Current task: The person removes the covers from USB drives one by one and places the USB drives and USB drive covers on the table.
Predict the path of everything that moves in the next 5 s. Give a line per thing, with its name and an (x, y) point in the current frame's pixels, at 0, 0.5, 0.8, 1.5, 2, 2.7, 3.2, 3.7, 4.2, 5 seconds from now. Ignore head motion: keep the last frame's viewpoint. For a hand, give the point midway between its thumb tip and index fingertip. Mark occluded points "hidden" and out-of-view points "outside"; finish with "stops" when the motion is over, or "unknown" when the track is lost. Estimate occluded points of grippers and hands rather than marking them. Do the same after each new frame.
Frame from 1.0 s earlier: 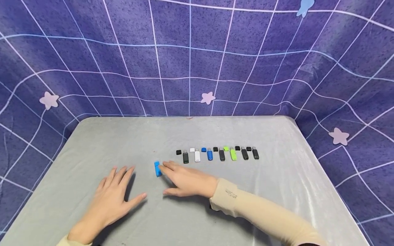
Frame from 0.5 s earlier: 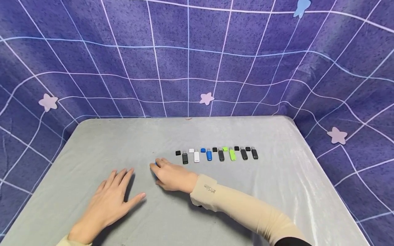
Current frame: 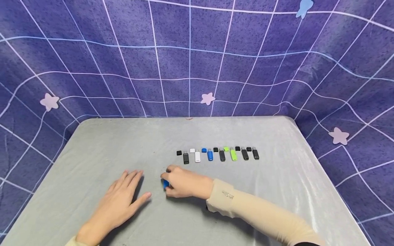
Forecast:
light blue USB drive: (166, 184) (177, 189) (180, 189) (188, 186) (189, 185) (191, 188) (198, 182) (205, 177) (211, 172) (192, 167)
light blue USB cap: (168, 178) (174, 186) (176, 187) hidden hidden hidden hidden (168, 174) (167, 171) (166, 162)
left hand: (143, 182) (167, 184) (173, 184) (178, 190) (182, 189) (187, 191) (179, 184) (168, 173) (166, 172) (163, 163)
right hand: (161, 184) (170, 189) (172, 189) (178, 188) (179, 183) (182, 187) (190, 178) (199, 169) (200, 172) (185, 162)

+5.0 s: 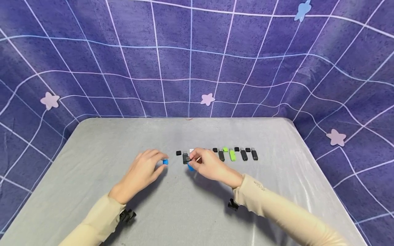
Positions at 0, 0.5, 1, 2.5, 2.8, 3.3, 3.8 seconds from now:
light blue USB drive: (191, 167) (180, 157) (176, 164) hidden hidden (172, 159) hidden
light blue USB cap: (166, 162) (165, 159) (164, 159) (166, 156) (167, 154) (166, 154) hidden
right hand: (185, 162) (173, 158) (172, 161) (168, 165) (168, 165) (170, 174) unknown

